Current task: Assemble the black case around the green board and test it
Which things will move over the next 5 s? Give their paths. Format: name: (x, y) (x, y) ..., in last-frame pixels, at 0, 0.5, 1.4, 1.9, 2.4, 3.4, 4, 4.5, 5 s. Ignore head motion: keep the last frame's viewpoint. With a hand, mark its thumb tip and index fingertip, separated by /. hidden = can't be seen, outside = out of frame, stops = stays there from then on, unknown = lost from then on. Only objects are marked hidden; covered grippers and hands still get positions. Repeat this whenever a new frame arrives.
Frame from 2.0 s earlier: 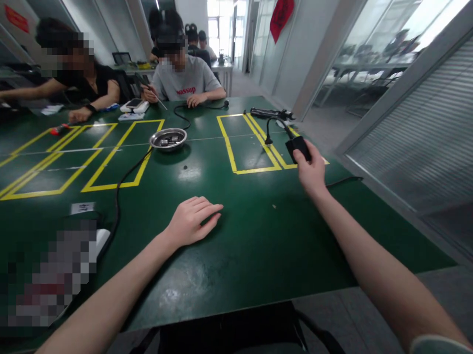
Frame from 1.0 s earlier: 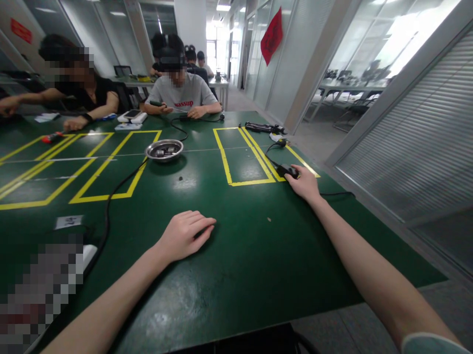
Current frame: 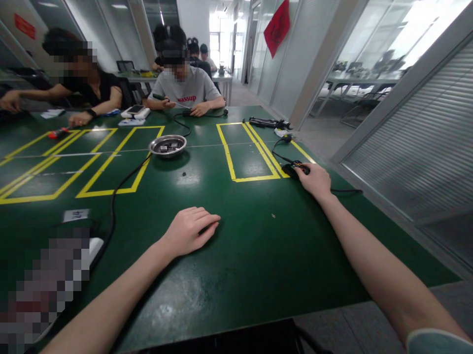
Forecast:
green circuit board with power cords: (299, 168) (230, 231) (227, 228) (227, 228) (228, 222) (226, 215) (230, 228) (227, 226) (225, 223)
black case top half: (293, 170) (225, 221) (220, 216) (224, 213) (222, 203) stops
black case bottom half: (290, 173) (226, 240) (220, 248) (231, 247) (231, 247) (231, 247) (231, 247) (229, 230) (227, 227)
left hand: (216, 223)/(221, 222) (223, 235)/(220, 225) (222, 254)/(221, 216) (224, 236)/(222, 213) (214, 222)/(216, 218) (208, 217)/(209, 219) (214, 230)/(215, 234) (211, 230)/(213, 231) (211, 225)/(210, 226)
right hand: (294, 168)/(298, 166) (232, 237)/(225, 224) (224, 238)/(221, 220) (228, 238)/(222, 220) (233, 227)/(224, 217) (243, 208)/(240, 212) (245, 224)/(242, 225) (241, 226)/(236, 223) (240, 222)/(240, 226)

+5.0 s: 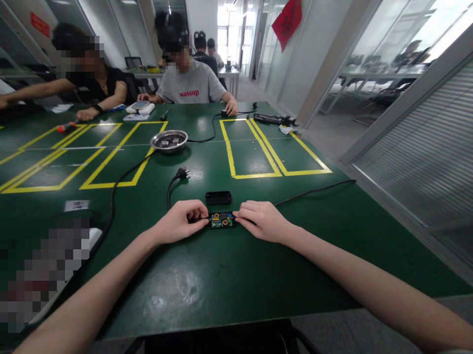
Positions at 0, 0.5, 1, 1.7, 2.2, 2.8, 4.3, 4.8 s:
black case top half: (219, 198) (219, 198) (221, 200) (220, 202) (220, 206) (219, 206) (224, 215) (225, 222)
left hand: (207, 220)/(207, 222) (201, 212)/(201, 216) (209, 204)/(208, 199) (209, 207)/(205, 204) (207, 209)/(204, 208) (206, 210)/(204, 210) (225, 222)/(211, 219) (230, 230)/(214, 226)
right hand: (236, 219)/(237, 223) (240, 216)/(230, 214) (235, 202)/(232, 201) (234, 203)/(233, 201) (234, 204)/(233, 204) (235, 206)/(234, 206) (229, 225)/(224, 213) (227, 229)/(225, 221)

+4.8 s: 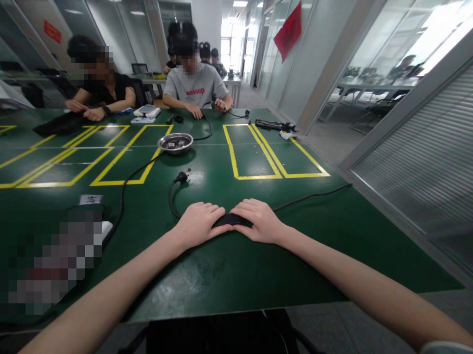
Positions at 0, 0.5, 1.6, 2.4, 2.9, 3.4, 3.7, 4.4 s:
black case top half: (230, 218) (233, 214) (231, 219) (231, 219) (234, 217) (234, 217) (272, 171) (309, 170)
black case bottom half: (230, 223) (233, 220) (231, 226) (230, 225) (234, 222) (234, 222) (271, 176) (308, 174)
left hand: (233, 227)/(218, 223) (234, 214)/(222, 220) (235, 233)/(225, 224) (231, 227)/(227, 215) (228, 224)/(223, 216) (230, 226)/(229, 208) (219, 212)/(225, 195) (222, 216)/(222, 211)
right hand: (231, 226)/(229, 218) (230, 220)/(237, 220) (238, 228)/(226, 220) (237, 225)/(229, 217) (237, 229)/(230, 215) (237, 220)/(241, 220) (276, 165)/(281, 174) (300, 172)/(305, 169)

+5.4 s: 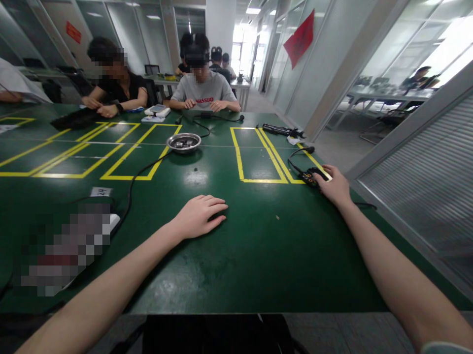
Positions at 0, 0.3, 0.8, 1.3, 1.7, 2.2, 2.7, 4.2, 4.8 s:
green circuit board with power cords: (310, 178) (313, 176) (326, 172) (310, 179) (245, 227) (238, 231) (242, 220) (227, 218) (228, 218)
black case top half: (316, 173) (317, 174) (310, 176) (304, 177) (233, 215) (226, 228) (226, 201) (227, 205) (227, 205)
black case bottom half: (309, 181) (311, 180) (310, 181) (305, 181) (237, 232) (232, 242) (231, 231) stops
left hand: (225, 217)/(227, 210) (226, 218)/(228, 210) (226, 219)/(228, 212) (225, 218)/(227, 213) (233, 233)/(228, 222) (235, 246)/(231, 226) (231, 241)/(234, 208) (216, 219)/(211, 222) (215, 220)/(212, 222)
right hand: (313, 174)/(319, 167) (306, 178)/(313, 170) (315, 172)/(319, 168) (297, 182)/(300, 179) (242, 233)/(235, 223) (236, 239)/(230, 226) (244, 226)/(245, 218) (234, 225)/(227, 215) (238, 221)/(232, 210)

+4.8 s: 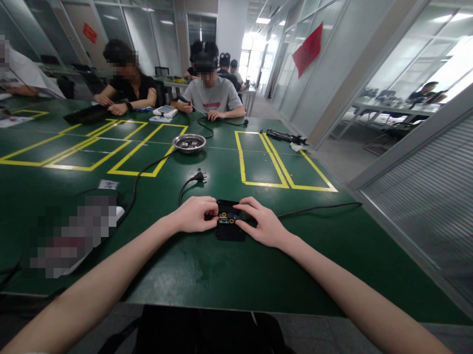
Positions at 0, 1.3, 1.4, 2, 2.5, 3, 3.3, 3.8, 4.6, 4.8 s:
black case top half: (228, 206) (228, 206) (228, 206) (228, 206) (228, 206) (228, 205) (228, 208) (231, 210) (230, 218) (230, 219)
left hand: (216, 219)/(212, 221) (216, 224)/(213, 225) (216, 224)/(214, 226) (220, 227)/(211, 225) (217, 222)/(207, 227) (216, 204)/(212, 206) (220, 208)/(215, 210) (222, 215)/(213, 210) (221, 223)/(213, 215) (222, 225)/(215, 215)
right hand: (238, 221)/(233, 210) (241, 223)/(240, 223) (240, 224)/(239, 224) (238, 226)/(243, 230) (232, 235)/(240, 230) (239, 208)/(243, 212) (238, 213)/(242, 215) (239, 217)/(245, 215) (239, 225)/(236, 217) (240, 228)/(238, 219)

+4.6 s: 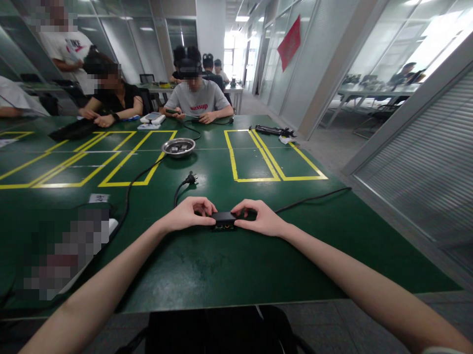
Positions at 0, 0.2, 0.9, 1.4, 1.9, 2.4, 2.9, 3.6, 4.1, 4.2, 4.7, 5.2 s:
black case top half: (224, 217) (224, 218) (228, 218) (228, 222) (233, 224) (235, 226) (240, 215) (231, 219) (235, 222) (234, 223) (265, 175) (288, 174)
black case bottom half: (224, 228) (224, 228) (228, 225) (229, 228) (233, 229) (235, 230) (241, 221) (231, 225) (236, 227) (235, 228) (264, 178) (287, 178)
left hand: (216, 224)/(207, 217) (217, 226)/(210, 217) (227, 225)/(219, 222) (232, 235)/(211, 228) (241, 230)/(221, 226) (244, 231)/(224, 229) (233, 228)/(236, 205) (225, 224)/(229, 211) (227, 227)/(226, 219) (227, 229)/(227, 221) (227, 220)/(238, 210) (228, 224)/(235, 220)
right hand: (234, 223)/(231, 216) (235, 226)/(233, 218) (228, 228)/(226, 221) (226, 234)/(226, 223) (225, 236)/(234, 228) (227, 238)/(240, 232) (231, 227)/(241, 226) (233, 227)/(228, 218) (234, 233)/(230, 219) (234, 235)/(233, 224) (266, 177)/(273, 180) (284, 176)/(292, 175)

